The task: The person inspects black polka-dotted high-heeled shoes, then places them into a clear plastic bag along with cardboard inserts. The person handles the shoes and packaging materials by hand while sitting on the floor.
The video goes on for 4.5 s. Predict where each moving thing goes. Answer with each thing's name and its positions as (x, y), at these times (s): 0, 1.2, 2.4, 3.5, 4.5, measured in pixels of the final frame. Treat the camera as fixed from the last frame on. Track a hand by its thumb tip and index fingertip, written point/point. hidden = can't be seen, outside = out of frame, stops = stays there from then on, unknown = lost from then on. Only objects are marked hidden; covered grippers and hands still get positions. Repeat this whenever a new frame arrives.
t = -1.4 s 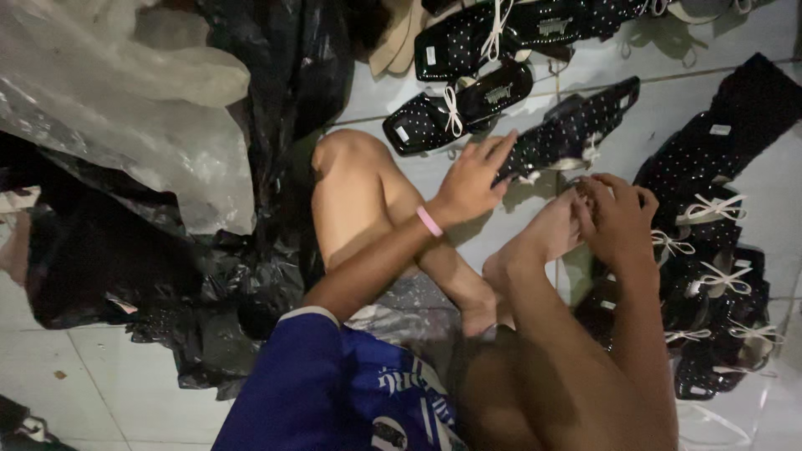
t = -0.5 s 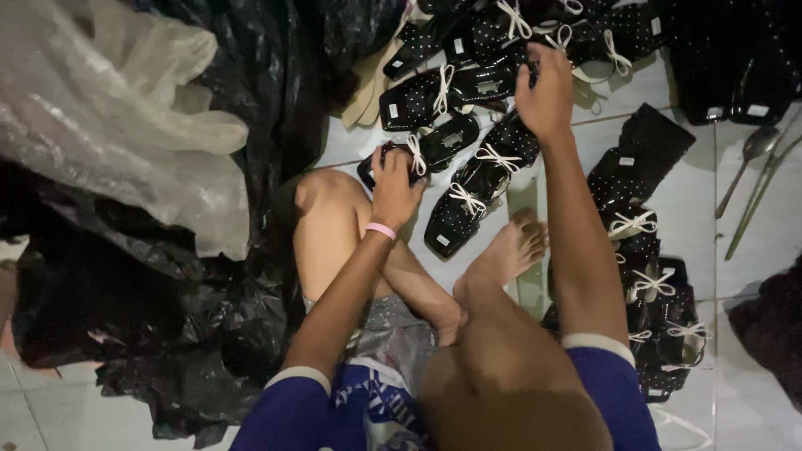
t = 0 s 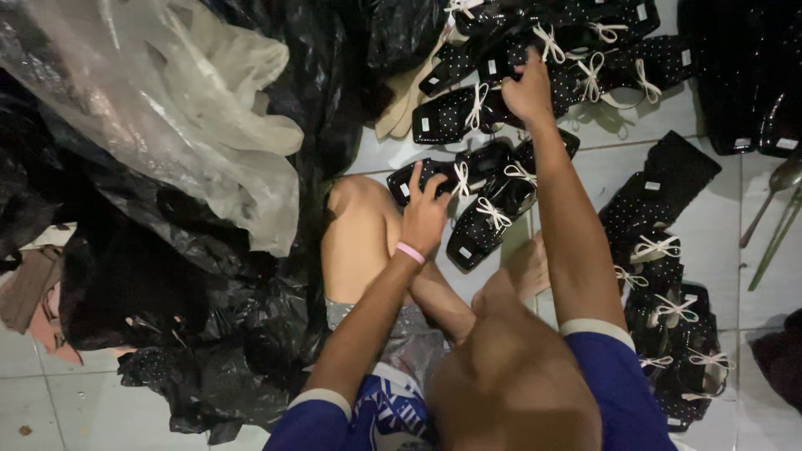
pair of black polka-dot heeled sandals: (508, 200) (508, 200) (508, 200) (502, 201) (560, 270)
black polka-dot sandal with white bow: (451, 175) (449, 188) (553, 259) (581, 302) (573, 413)
black polka-dot sandal with white bow: (539, 53) (590, 234) (592, 333) (577, 361) outside
left hand: (441, 205)/(448, 199) (426, 227)/(433, 211) (532, 271)/(537, 259) (485, 234)/(501, 213) (533, 261)/(527, 231)
right hand: (509, 81)/(528, 46) (607, 263)/(614, 228) (577, 353)/(584, 302) (566, 358)/(580, 335) outside

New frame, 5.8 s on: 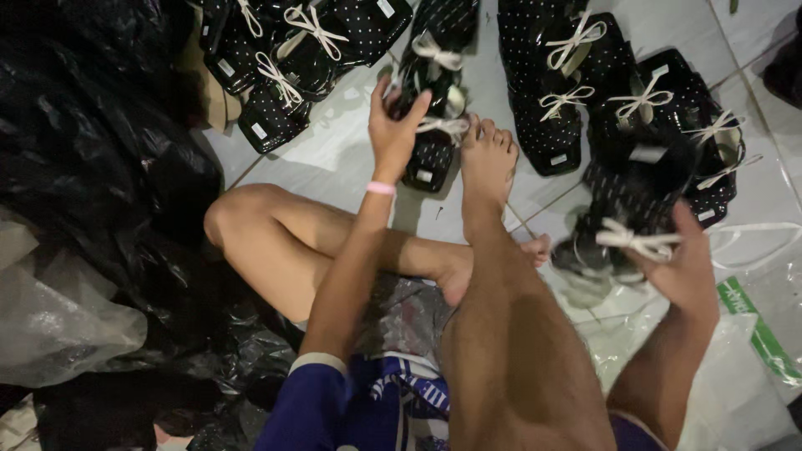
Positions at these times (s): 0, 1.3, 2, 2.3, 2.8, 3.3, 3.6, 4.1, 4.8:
pair of black polka-dot heeled sandals: (436, 94) (399, 34) stops
black polka-dot sandal with white bow: (633, 182) (250, 94) (237, 111) (260, 95) (345, 42) (319, 42) (325, 44) (329, 53) (354, 50)
black polka-dot sandal with white bow: (608, 251) (373, 155) (373, 174) (386, 175) (438, 145) (427, 136) (426, 135) (424, 148) (430, 150)
left hand: (427, 98)/(392, 75) (237, 152)/(238, 35) (233, 177)/(230, 35) (271, 170)/(272, 32) (350, 133)/(290, 58) (379, 125)/(269, 59) (380, 120)/(267, 55) (372, 132)/(265, 60) (356, 116)/(285, 70)
right hand: (624, 246)/(645, 210) (482, 149)/(460, 126) (490, 156)/(482, 136) (480, 155)/(493, 145) (487, 141)/(479, 139) (472, 139)/(469, 141) (478, 138)/(469, 142) (477, 139)/(456, 144) (484, 139)/(478, 139)

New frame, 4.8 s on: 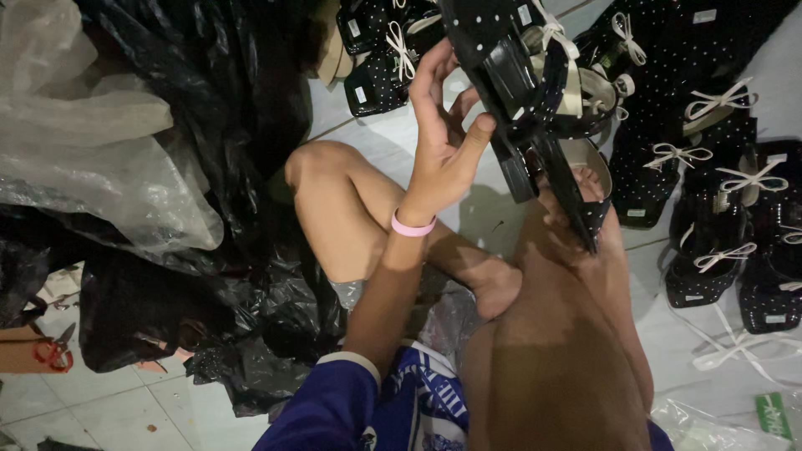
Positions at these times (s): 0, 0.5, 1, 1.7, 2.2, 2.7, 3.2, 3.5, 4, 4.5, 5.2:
pair of black polka-dot heeled sandals: (612, 56) (612, 56) (593, 94) (616, 104) (542, 143) (513, 122) (510, 111) (512, 110) (543, 88) (519, 106) (495, 119)
black polka-dot sandal with white bow: (508, 56) (448, 106) (427, 120) (425, 114) stops
black polka-dot sandal with white bow: (561, 175) (484, 204) (475, 200) (500, 201) stops
left hand: (492, 120)/(439, 56) (471, 163)/(446, 114) (445, 154)/(418, 135) (506, 204)/(529, 173) (455, 120)/(508, 102) (445, 82)/(500, 28) (467, 135)/(466, 117) (467, 90)/(482, 48) (433, 69)/(470, 15) (427, 85)/(455, 34) (446, 101)/(461, 47)
right hand: (578, 178)/(572, 176) (504, 222)/(505, 206) (541, 156)/(573, 125) (516, 190)/(552, 146) (578, 205)/(609, 179) (616, 198)/(618, 182) (624, 205)/(622, 185) (625, 200)/(626, 179) (624, 200)/(631, 178) (624, 194)/(632, 177) (626, 203)/(633, 192)

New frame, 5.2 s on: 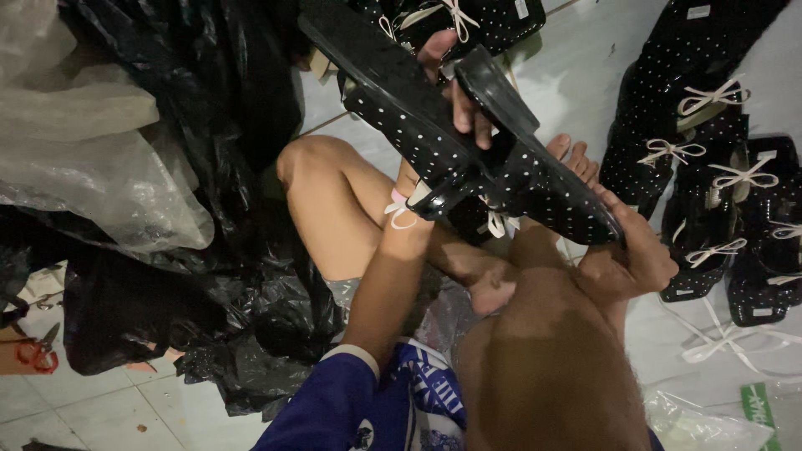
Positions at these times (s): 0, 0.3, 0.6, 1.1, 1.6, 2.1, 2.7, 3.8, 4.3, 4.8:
pair of black polka-dot heeled sandals: (464, 132) (505, 108) (516, 112) (538, 87) (564, 75) (522, 78) (494, 104) (571, 101) (572, 75) (572, 75)
pair of black polka-dot heeled sandals: (664, 113) (664, 113) (664, 113) (664, 113) (664, 113) (664, 113) (664, 113) (668, 115) (687, 150) (578, 134)
left hand: (427, 99)/(443, 42) (429, 110)/(427, 55) (439, 75)/(453, 57) (421, 50)/(397, 37) (381, 73)/(371, 38) (324, 100)/(353, 43) (473, 130)/(378, 76) (522, 63)/(521, 62) (522, 86)/(539, 30) (499, 131)/(493, 53)
right hand: (611, 206)/(618, 196) (615, 196)/(618, 174) (602, 183)/(585, 176) (623, 168)/(570, 161) (568, 190)/(608, 166) (572, 181)/(615, 167) (578, 191)/(627, 170) (585, 179)/(654, 134) (632, 171)/(693, 165) (582, 234)/(627, 159)

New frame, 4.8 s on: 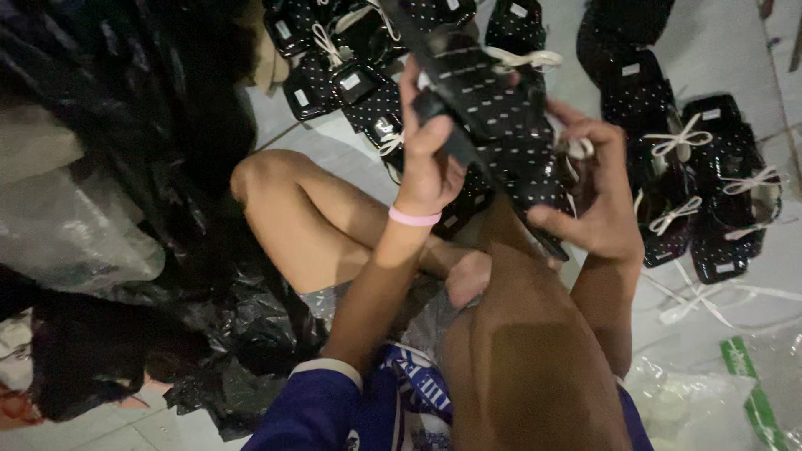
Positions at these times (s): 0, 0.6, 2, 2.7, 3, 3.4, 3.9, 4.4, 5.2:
pair of black polka-dot heeled sandals: (495, 125) (396, 119) (410, 140) (418, 138) (411, 142) (429, 139) (380, 170) (355, 144) (354, 156)
left hand: (441, 129)/(431, 55) (291, 105)/(320, 78) (292, 145)/(331, 84) (349, 139)/(356, 85) (342, 142)/(353, 93) (344, 125)/(351, 138) (314, 149)/(338, 131) (307, 115)/(326, 117) (325, 125)/(335, 135)
right hand: (536, 218)/(573, 139) (496, 200)/(526, 164) (550, 193)/(582, 175) (555, 189)/(589, 176) (550, 190)/(562, 172) (522, 234)/(533, 224) (524, 219)/(557, 173) (517, 207)/(540, 203) (546, 210)/(558, 196)

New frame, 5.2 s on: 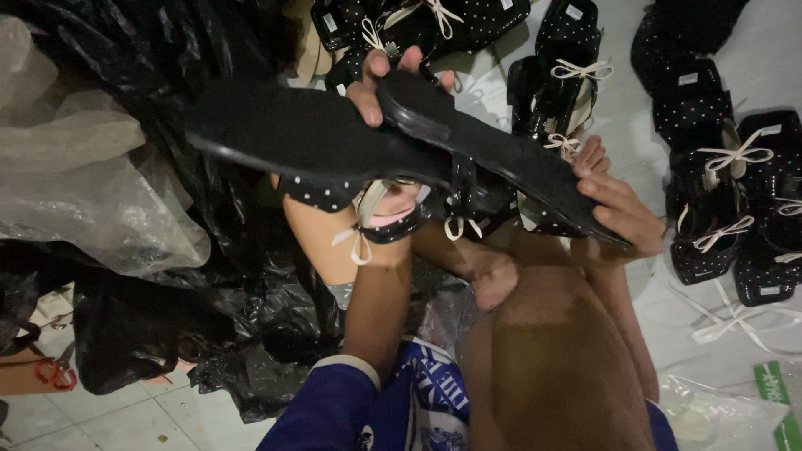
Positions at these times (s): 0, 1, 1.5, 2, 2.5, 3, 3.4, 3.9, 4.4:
pair of black polka-dot heeled sandals: (420, 150) (446, 160) (480, 158) (635, 120) (656, 105) stops
pair of black polka-dot heeled sandals: (702, 182) (702, 182) (702, 182) (702, 182) (702, 182) (717, 195) (716, 189) (746, 207) (589, 142)
left hand: (373, 117)/(380, 128) (415, 126)/(420, 123) (438, 139)/(442, 115) (569, 118)/(569, 67) (563, 164)/(571, 118) (577, 212)/(584, 184) (581, 223)/(592, 200) (638, 235)/(621, 165) (584, 183)/(591, 143)
right hand: (583, 218)/(597, 205) (595, 223)/(633, 214) (618, 234)/(657, 226) (640, 189)/(638, 176) (653, 202)/(674, 199) (672, 237)/(735, 225) (657, 247)/(728, 216) (682, 278)/(772, 285) (592, 267)/(630, 243)

